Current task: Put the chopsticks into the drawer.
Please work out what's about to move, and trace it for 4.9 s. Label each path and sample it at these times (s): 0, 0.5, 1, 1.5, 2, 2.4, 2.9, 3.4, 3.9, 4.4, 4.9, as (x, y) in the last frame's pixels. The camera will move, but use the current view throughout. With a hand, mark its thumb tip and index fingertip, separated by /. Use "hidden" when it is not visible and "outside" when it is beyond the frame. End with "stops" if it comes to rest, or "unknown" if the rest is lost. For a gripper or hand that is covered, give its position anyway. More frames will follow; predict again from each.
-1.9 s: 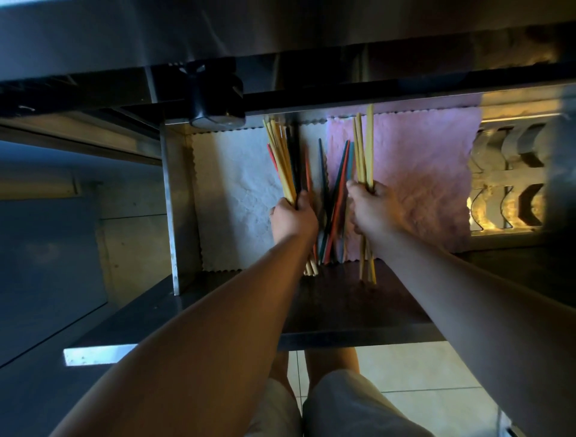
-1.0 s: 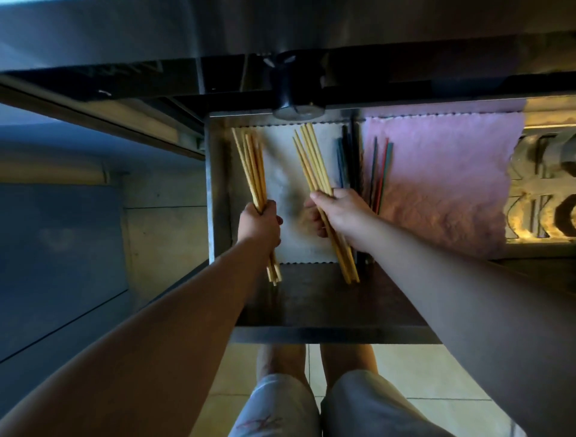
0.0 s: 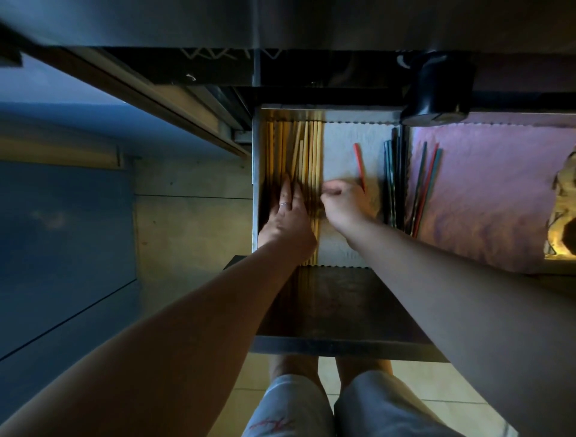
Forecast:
left hand: (303, 229)/(293, 180) (309, 233)/(286, 189) (306, 238)/(302, 187) (308, 235)/(306, 185) (315, 209)/(305, 190) (317, 205)/(307, 187) (286, 203)/(292, 183) (316, 202)/(321, 182) (310, 222)/(332, 182) (311, 219)/(332, 181) (301, 223)/(318, 177)
right hand: (325, 190)/(324, 180) (334, 195)/(329, 179) (333, 193)/(322, 184) (327, 191)/(319, 176) (331, 192)/(321, 179) (336, 195)/(326, 181) (330, 191)/(322, 184) (341, 186)/(332, 185) (342, 193)/(327, 191) (343, 197)/(333, 196) (340, 197)/(330, 197)

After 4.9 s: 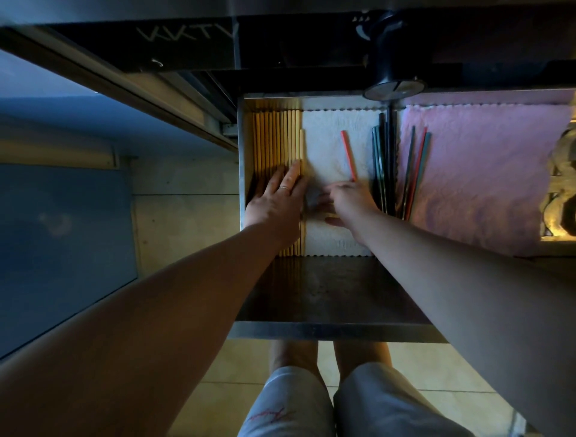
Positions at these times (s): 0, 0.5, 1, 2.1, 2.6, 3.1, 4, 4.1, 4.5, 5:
pair of black chopsticks: hidden hidden hidden hidden hidden (395, 181) (395, 182) (394, 182) (416, 178) (434, 180)
bunch of teal chopsticks: hidden hidden (422, 185) (442, 189) stops
left hand: (290, 213)/(306, 166) (291, 221)/(296, 172) (348, 212)/(343, 195) (384, 198)/(372, 195) (375, 184)/(367, 182) (378, 190)/(369, 192) (381, 189)/(369, 199) (378, 189)/(369, 197) (380, 185)/(373, 186) (393, 179)/(386, 180)
right hand: (329, 186)/(319, 186) (323, 192)/(312, 193) (389, 196)/(377, 189) (427, 192)/(432, 192) (405, 190)/(405, 188) (399, 192)/(395, 188) (394, 180)/(397, 181) (392, 178)/(396, 179) (415, 174)/(413, 178) (436, 176)/(430, 179)

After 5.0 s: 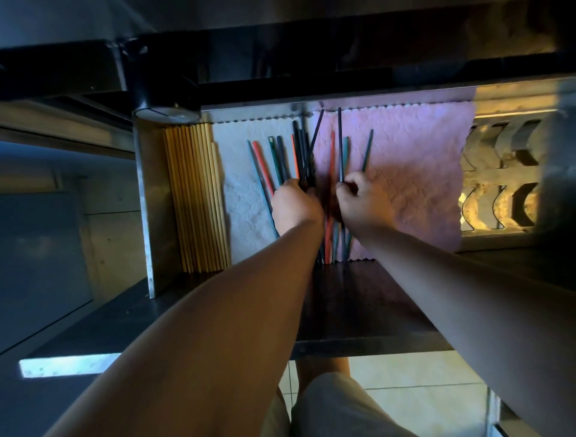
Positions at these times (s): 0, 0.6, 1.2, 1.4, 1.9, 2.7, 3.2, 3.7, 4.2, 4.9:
pair of black chopsticks: (302, 185) (300, 184) (282, 188) (266, 191) (251, 197) (290, 192) (255, 200) (233, 201) (228, 199) (225, 196)
pair of black chopsticks: (342, 186) (341, 184) (336, 185) (330, 186) (321, 185) (344, 187) (313, 199) (269, 196) (242, 196) (236, 194)
red chopstick: (274, 196) (274, 196) (274, 196) (274, 196) (274, 196) (302, 195) (308, 195) stops
left hand: (309, 186)/(305, 187) (303, 186)/(300, 184) (285, 184)/(286, 188) (268, 184)/(270, 189) (249, 189)/(255, 196) (289, 184)/(293, 191) (261, 193)/(267, 197) (240, 205)/(237, 197) (227, 208)/(226, 198) (220, 227)/(225, 179)
right hand: (344, 181)/(341, 184) (340, 181)/(338, 184) (318, 181)/(321, 194) (314, 184)/(319, 193) (305, 179)/(311, 181) (341, 181)/(337, 186) (301, 188)/(294, 203) (256, 202)/(259, 191) (242, 202)/(243, 196) (248, 201)/(243, 195)

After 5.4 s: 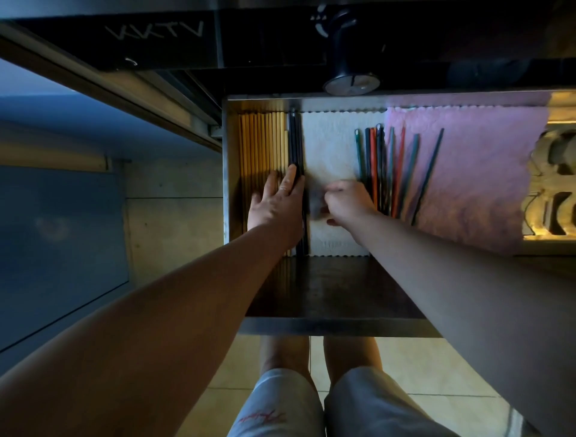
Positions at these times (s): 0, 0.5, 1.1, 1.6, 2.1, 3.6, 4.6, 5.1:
bunch of teal chopsticks: (425, 185) (425, 185) (425, 191) (433, 187) (425, 187) (416, 184) (420, 173) (436, 177)
left hand: (290, 216)/(302, 170) (368, 199)/(358, 197) (373, 200)/(365, 207) (372, 198)/(371, 200) (371, 183)/(374, 187) (353, 186)/(356, 190) (371, 191)/(375, 191) (382, 186)/(376, 182)
right hand: (330, 193)/(321, 186) (407, 194)/(396, 188) (422, 187)/(428, 196) (431, 187)/(433, 192) (425, 187)/(426, 191) (408, 179)/(411, 180) (411, 166)/(411, 171) (434, 172)/(430, 179)

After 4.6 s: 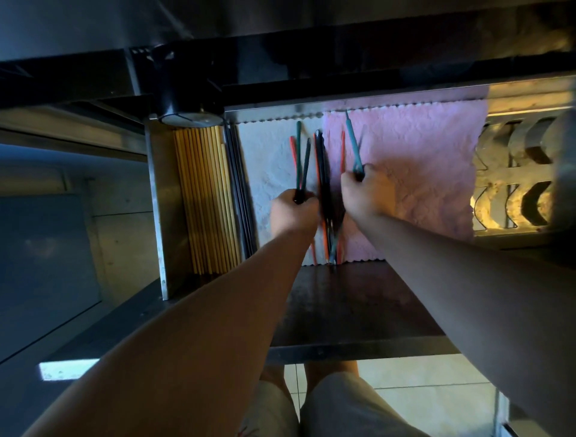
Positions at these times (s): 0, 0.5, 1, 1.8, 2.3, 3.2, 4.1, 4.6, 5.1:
dark green and navy chopsticks: (300, 196) (316, 193) (321, 187) (278, 201) (293, 196) (257, 200) stops
bunch of teal chopsticks: (360, 178) (373, 182) (378, 183) (345, 195) (352, 185) (290, 196) (274, 196) stops
red chopstick: (302, 198) (302, 198) (302, 198) (302, 198) (302, 198) (337, 187) stops
left hand: (312, 201)/(316, 200) (324, 194)/(320, 189) (328, 193)/(324, 197) (286, 199)/(286, 204) (295, 191)/(300, 199) (253, 204)/(260, 197) (251, 229)/(257, 181) (249, 231)/(251, 182) (248, 227)/(256, 184)
right hand: (350, 171)/(353, 176) (371, 176)/(368, 184) (374, 176)/(368, 181) (329, 192)/(335, 194) (348, 179)/(346, 186) (276, 197)/(284, 192) (282, 192)/(281, 182) (280, 194)/(281, 184) (285, 199)/(282, 190)

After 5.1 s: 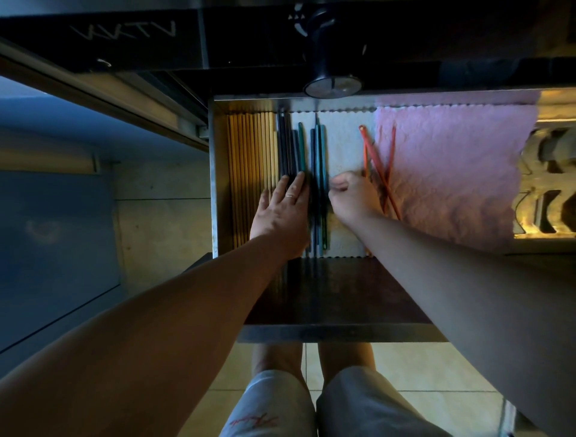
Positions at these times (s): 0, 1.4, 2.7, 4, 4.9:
left hand: (296, 215)/(307, 173) (292, 225)/(319, 182) (283, 225)/(298, 180) (282, 234)/(308, 190) (290, 225)/(308, 181)
right hand: (333, 189)/(328, 181) (329, 169)/(323, 160) (299, 170)/(306, 172) (295, 177)/(312, 171) (320, 171)/(320, 170)

